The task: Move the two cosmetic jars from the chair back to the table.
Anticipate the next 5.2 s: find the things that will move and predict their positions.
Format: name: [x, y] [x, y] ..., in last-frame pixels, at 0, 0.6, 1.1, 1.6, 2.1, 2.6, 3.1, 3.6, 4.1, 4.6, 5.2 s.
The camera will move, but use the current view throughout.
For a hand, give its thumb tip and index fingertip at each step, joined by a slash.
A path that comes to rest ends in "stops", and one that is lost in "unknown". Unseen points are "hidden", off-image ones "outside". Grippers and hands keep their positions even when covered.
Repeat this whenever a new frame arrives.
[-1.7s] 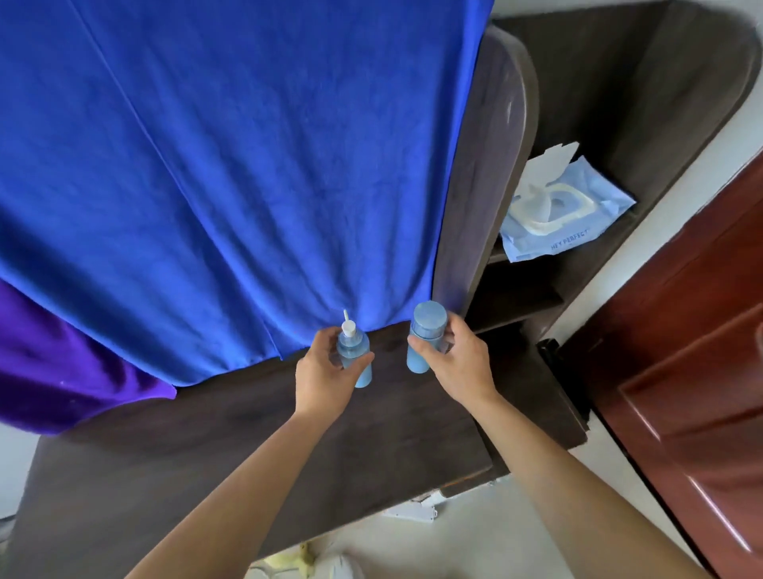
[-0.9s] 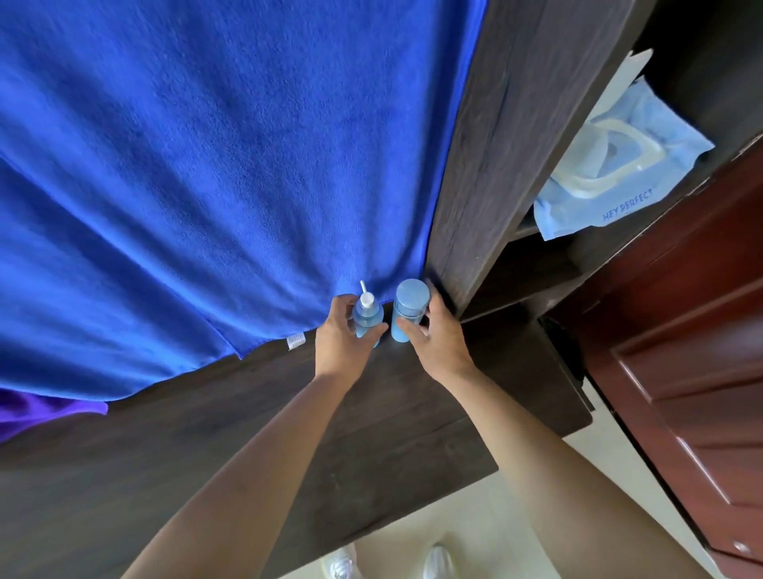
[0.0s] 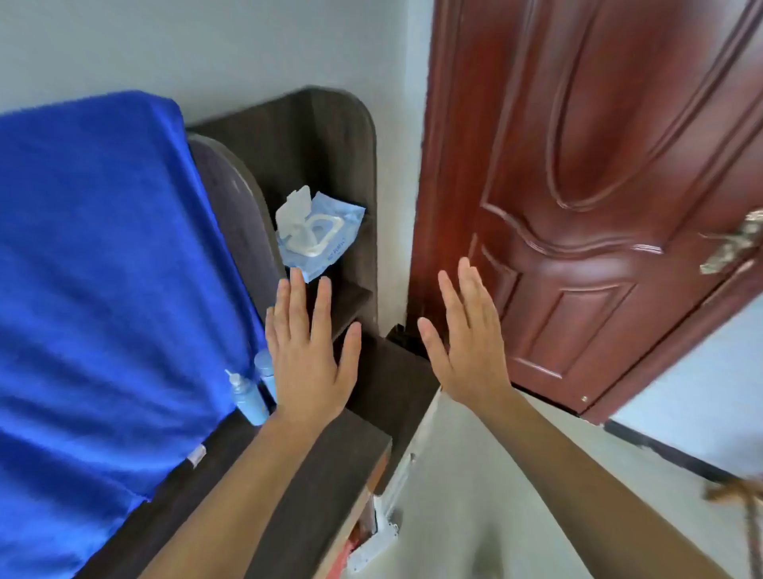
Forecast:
small white cosmetic jar: hidden hidden outside outside outside outside outside outside outside outside [425, 516]
teal cosmetic jar: hidden outside outside outside outside outside outside outside outside outside [465, 416]
left hand: [352, 323]/[323, 282] outside outside outside outside outside outside outside outside outside [444, 493]/[398, 495]
right hand: [428, 317]/[449, 273] outside outside outside outside outside outside outside outside outside [471, 460]/[434, 392]

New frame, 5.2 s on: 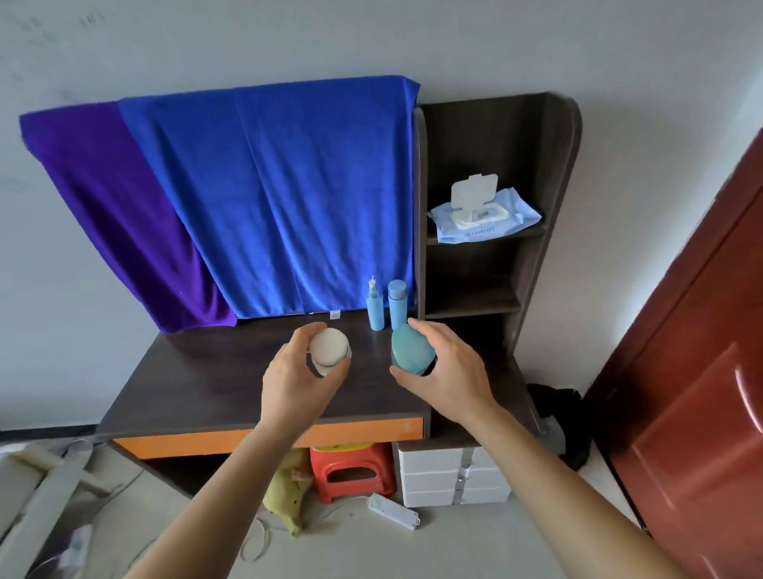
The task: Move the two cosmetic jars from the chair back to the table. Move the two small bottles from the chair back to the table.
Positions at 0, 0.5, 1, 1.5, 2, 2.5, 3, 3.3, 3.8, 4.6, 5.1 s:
small white cosmetic jar: [329, 350] [305, 281] [318, 300] [326, 319] stops
teal cosmetic jar: [412, 349] [359, 276] [349, 308] [354, 319] stops
left hand: [350, 356]/[327, 328] [316, 283]/[303, 270] [323, 300]/[317, 287] [330, 322]/[327, 308] [311, 281]/[312, 274] [400, 257]/[412, 245] outside unknown
right hand: [390, 371]/[410, 321] [341, 287]/[357, 255] [335, 313]/[351, 292] [345, 325]/[356, 305] [346, 281]/[354, 271] [447, 292]/[471, 289] outside unknown

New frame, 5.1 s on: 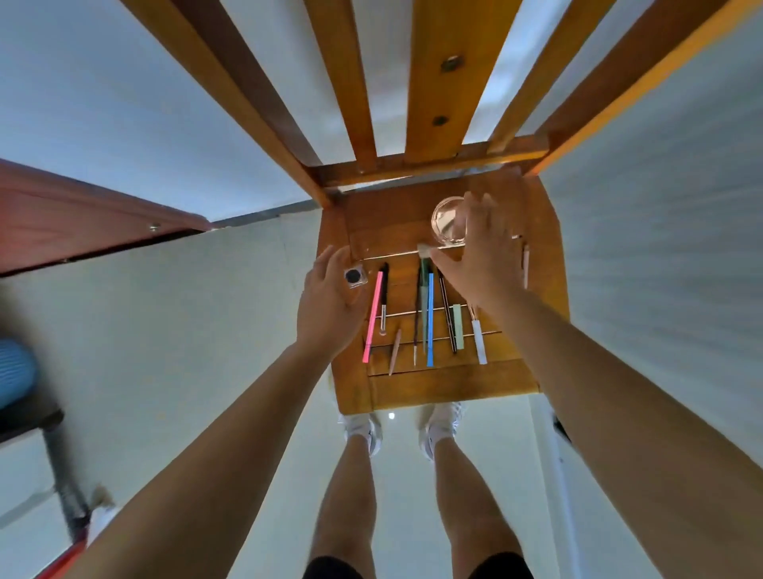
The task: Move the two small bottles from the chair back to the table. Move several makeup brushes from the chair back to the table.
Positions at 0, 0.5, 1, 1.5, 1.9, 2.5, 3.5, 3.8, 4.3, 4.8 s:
small glass bottle with black cap: [354, 276] [343, 274] outside hidden hidden hidden outside outside outside outside
round jar with shiny rose-gold lid: [451, 220] [438, 245] [194, 145] hidden hidden hidden outside outside outside outside
left hand: [372, 277]/[349, 246] [357, 273]/[349, 256] outside unknown
right hand: [426, 245]/[466, 194] [417, 264]/[451, 215] [111, 262]/outside unknown

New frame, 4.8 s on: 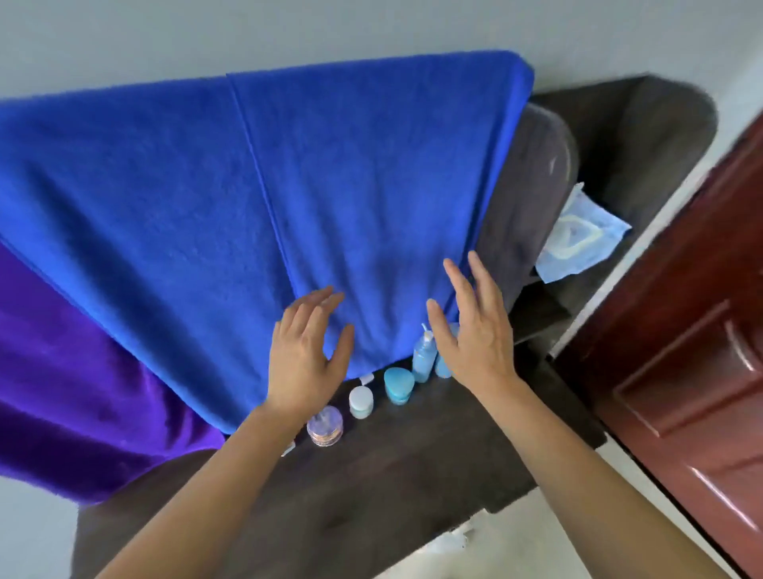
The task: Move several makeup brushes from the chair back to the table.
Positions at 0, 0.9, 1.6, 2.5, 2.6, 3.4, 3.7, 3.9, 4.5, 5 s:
left hand: [347, 326]/[339, 300] outside unknown

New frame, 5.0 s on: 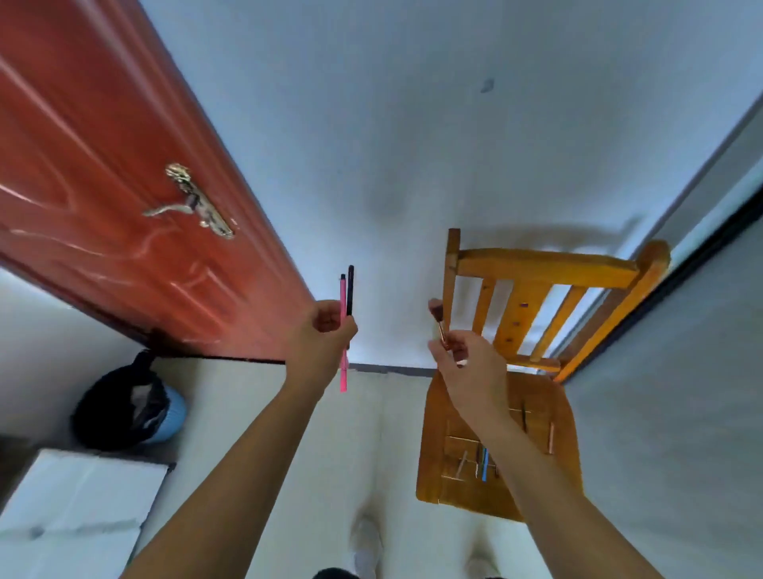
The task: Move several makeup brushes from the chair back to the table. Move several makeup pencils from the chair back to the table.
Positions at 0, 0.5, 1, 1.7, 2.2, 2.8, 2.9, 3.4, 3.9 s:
pink pencil and small black brush: [345, 325] outside hidden outside outside outside outside outside hidden
white-handled blush brush and mint stick: [441, 330] outside hidden outside outside outside outside outside hidden
left hand: [349, 323]/[348, 311] outside unknown
right hand: [430, 340]/[436, 340] [24, 536]/[28, 535] outside outside outside outside outside outside outside

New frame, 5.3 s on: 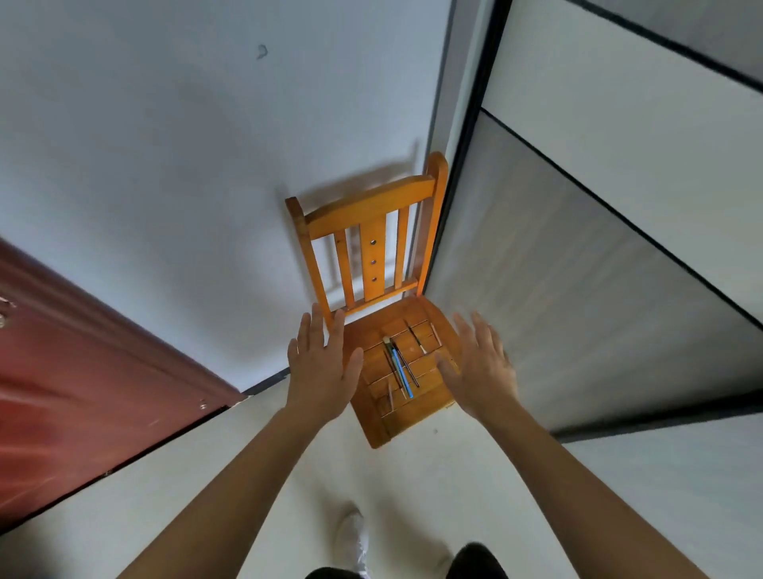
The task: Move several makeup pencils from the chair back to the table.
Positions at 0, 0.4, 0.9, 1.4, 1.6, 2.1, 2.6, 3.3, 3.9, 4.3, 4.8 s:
green makeup brush and thin liner brush: [392, 362] [392, 362] [392, 362] [395, 360] [401, 358] [393, 360] [371, 343] outside hidden hidden hidden
blue and black makeup pencils: [403, 371] [403, 371] [403, 371] [419, 366] [418, 364] [415, 362] [408, 339] [99, 434] hidden hidden hidden
left hand: [360, 345]/[338, 310] [386, 338]/[365, 323] [390, 378]/[374, 374] [402, 369]/[394, 373] [402, 367]/[395, 369] [392, 365]/[389, 367] [371, 350]/[372, 355] outside unknown
right hand: [434, 350]/[456, 314] [424, 332]/[431, 310] [405, 378]/[407, 362] [424, 373]/[429, 372] [424, 372]/[428, 372] [421, 371]/[424, 371] [409, 350]/[413, 349] [166, 465]/[171, 456] unknown

